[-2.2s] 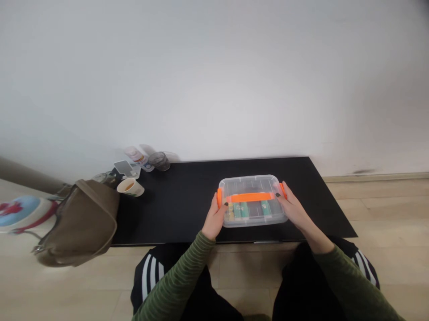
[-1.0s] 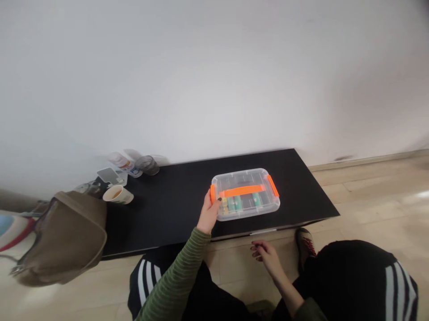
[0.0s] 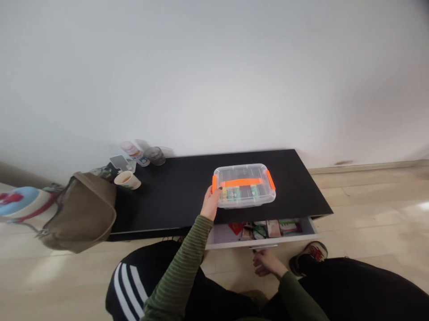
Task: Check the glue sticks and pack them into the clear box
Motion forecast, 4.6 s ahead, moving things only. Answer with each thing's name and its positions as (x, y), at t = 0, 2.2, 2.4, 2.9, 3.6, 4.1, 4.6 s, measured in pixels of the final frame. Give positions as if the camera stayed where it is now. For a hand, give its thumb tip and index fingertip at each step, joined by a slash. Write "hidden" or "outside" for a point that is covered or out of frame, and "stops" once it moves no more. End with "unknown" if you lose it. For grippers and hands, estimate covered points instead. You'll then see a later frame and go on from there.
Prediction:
clear plastic box with orange latches: (243, 189) (238, 245) (237, 245) (236, 236) hidden hidden hidden
clear lid with orange handle: (243, 183) (237, 239) (236, 240) (236, 230) hidden hidden hidden
white drawer: hidden (268, 258) (268, 258) (265, 251) (258, 228) (258, 224) (267, 218)
left hand: (222, 187)/(221, 184) (220, 247)/(217, 237) (225, 254)/(226, 242) (243, 271)/(247, 281) (243, 243)/(244, 232) (245, 239)/(244, 225) (206, 286)/(210, 228)

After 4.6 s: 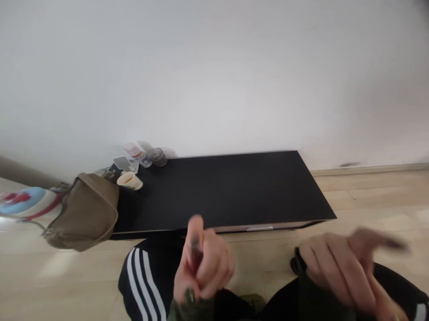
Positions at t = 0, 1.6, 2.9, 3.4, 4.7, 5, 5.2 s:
clear plastic box with orange latches: hidden hidden (260, 262) (261, 227) (246, 187) (237, 179) (232, 173)
clear lid with orange handle: hidden hidden (257, 256) (260, 220) (246, 183) (266, 176) (292, 154)
white drawer: (259, 228) hidden hidden (217, 232) (257, 228) stops
yellow glue stick: hidden hidden hidden (238, 229) (226, 188) (224, 187) (221, 182)
green and white glue stick: hidden hidden hidden (260, 229) (256, 189) (249, 184) (242, 174)
left hand: (193, 300)/(199, 238) (229, 230)/(231, 217) unknown

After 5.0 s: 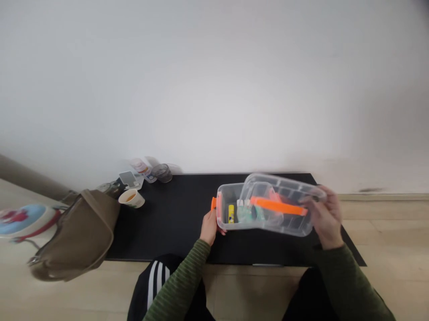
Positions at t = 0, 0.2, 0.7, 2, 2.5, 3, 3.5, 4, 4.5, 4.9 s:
clear plastic box with orange latches: (246, 206) (240, 198) (239, 198) (234, 198) (223, 197) stops
clear lid with orange handle: (280, 206) (310, 182) (301, 192) stops
yellow glue stick: (231, 214) (227, 208) (227, 207) (226, 211) (217, 208) (229, 198) stops
green and white glue stick: (241, 211) (239, 203) (240, 202) (230, 207) (223, 202) (235, 193) (235, 193) (235, 193) (235, 193) (230, 194)
green and white glue stick: (247, 211) (245, 202) (245, 201) (236, 201) (236, 180) (253, 233) (252, 239) (273, 211) (273, 207) (274, 212)
green and white glue stick: (259, 212) (252, 200) (251, 199) (240, 197) (242, 174) (256, 224) (252, 228) (276, 208) (277, 203) (281, 202)
white glue stick cap: hidden (237, 196) (237, 195) (227, 198) (219, 197) (230, 189) (230, 189) (230, 189) (230, 189) (227, 192)
white glue stick cap: hidden (243, 194) (243, 193) (234, 195) (231, 175) (246, 228) (244, 237) hidden hidden hidden
white glue stick cap: hidden (249, 194) (248, 192) (237, 193) (235, 169) (250, 219) (245, 225) (257, 218) (267, 212) (267, 212)
yellow glue stick cap: (231, 207) (227, 203) (227, 202) (222, 205) (214, 205) (226, 194) stops
left hand: (220, 209)/(223, 218) (215, 207)/(219, 212) (213, 206)/(222, 207) (212, 211)/(219, 214) (206, 209)/(212, 210) unknown
right hand: (315, 198)/(321, 186) (335, 197)/(344, 188) (315, 215)/(303, 209) (237, 210)/(238, 201) (240, 190)/(243, 177) (258, 241)/(253, 225) (258, 235)/(254, 226) (272, 218)/(277, 209) (277, 209)/(278, 202) (232, 192)/(231, 190)

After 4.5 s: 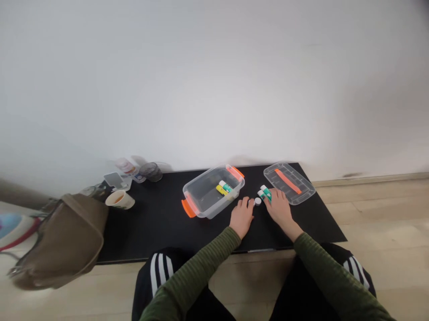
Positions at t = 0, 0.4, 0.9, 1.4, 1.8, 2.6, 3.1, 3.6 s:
yellow glue stick: (223, 191) (223, 191) (217, 196) (239, 219) (253, 225) (267, 213) (270, 196) (265, 198)
green and white glue stick: (226, 186) (222, 188) (218, 189) (237, 210) (251, 216) (269, 207) (273, 191) (268, 194)
white glue stick cap: (222, 183) (218, 186) (214, 189) (231, 206) (245, 213) (241, 208) (250, 210) (249, 207)
yellow glue stick cap: (219, 187) (219, 187) (215, 195) (233, 218) hidden hidden hidden (244, 205)
left hand: (252, 218)/(255, 203) (243, 230)/(246, 225) (232, 219)/(235, 212) (228, 207)/(232, 205) (246, 215)/(247, 213) (244, 210)/(241, 209) (247, 216)/(245, 205) (248, 213)/(246, 199)
right hand: (267, 198)/(269, 191) (223, 186)/(223, 183) (218, 200)/(221, 193) (238, 220)/(239, 208) (252, 225)/(253, 217) (267, 219)/(268, 207) (269, 198)/(273, 189) (264, 199)/(271, 187)

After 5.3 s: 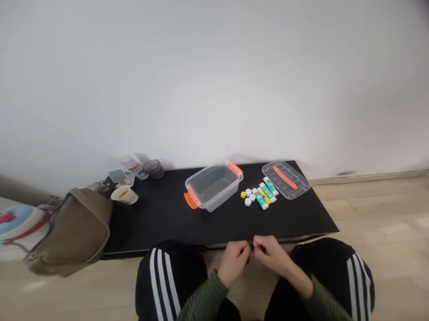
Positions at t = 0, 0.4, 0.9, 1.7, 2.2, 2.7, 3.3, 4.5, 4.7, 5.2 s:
green and white glue stick: (261, 200) (261, 200) (261, 200) (260, 199) (258, 198) (260, 199) (249, 207) (248, 206) (248, 206) (244, 207)
white glue stick cap: (248, 202) (248, 202) (248, 202) (248, 202) (247, 204) (242, 201) (237, 198) stops
left hand: (250, 248)/(247, 264) (245, 259)/(245, 288) unknown
right hand: (251, 249)/(258, 258) (260, 276)/(266, 295) unknown

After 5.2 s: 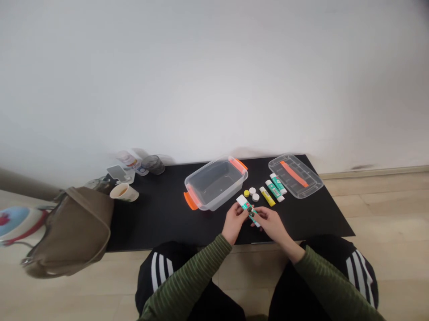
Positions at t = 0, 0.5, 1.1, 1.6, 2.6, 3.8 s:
yellow glue stick: (267, 197) (267, 197) (268, 195) (266, 195) (263, 207) (256, 209)
green and white glue stick: (250, 212) (238, 202) (234, 196) (235, 197) (238, 201) (238, 201)
white glue stick cap: (241, 200) (238, 191) (233, 191) (234, 191) (238, 192) (238, 192)
left hand: (250, 208)/(247, 202) (240, 198)/(238, 194) (236, 199)/(230, 194) (246, 198)/(250, 193) (241, 195)/(241, 195) (246, 202)/(246, 197)
right hand: (251, 214)/(249, 213) (256, 217)/(251, 212) (271, 200)/(269, 196) (267, 199)/(268, 199) (260, 209)/(257, 202) (258, 213)/(254, 206)

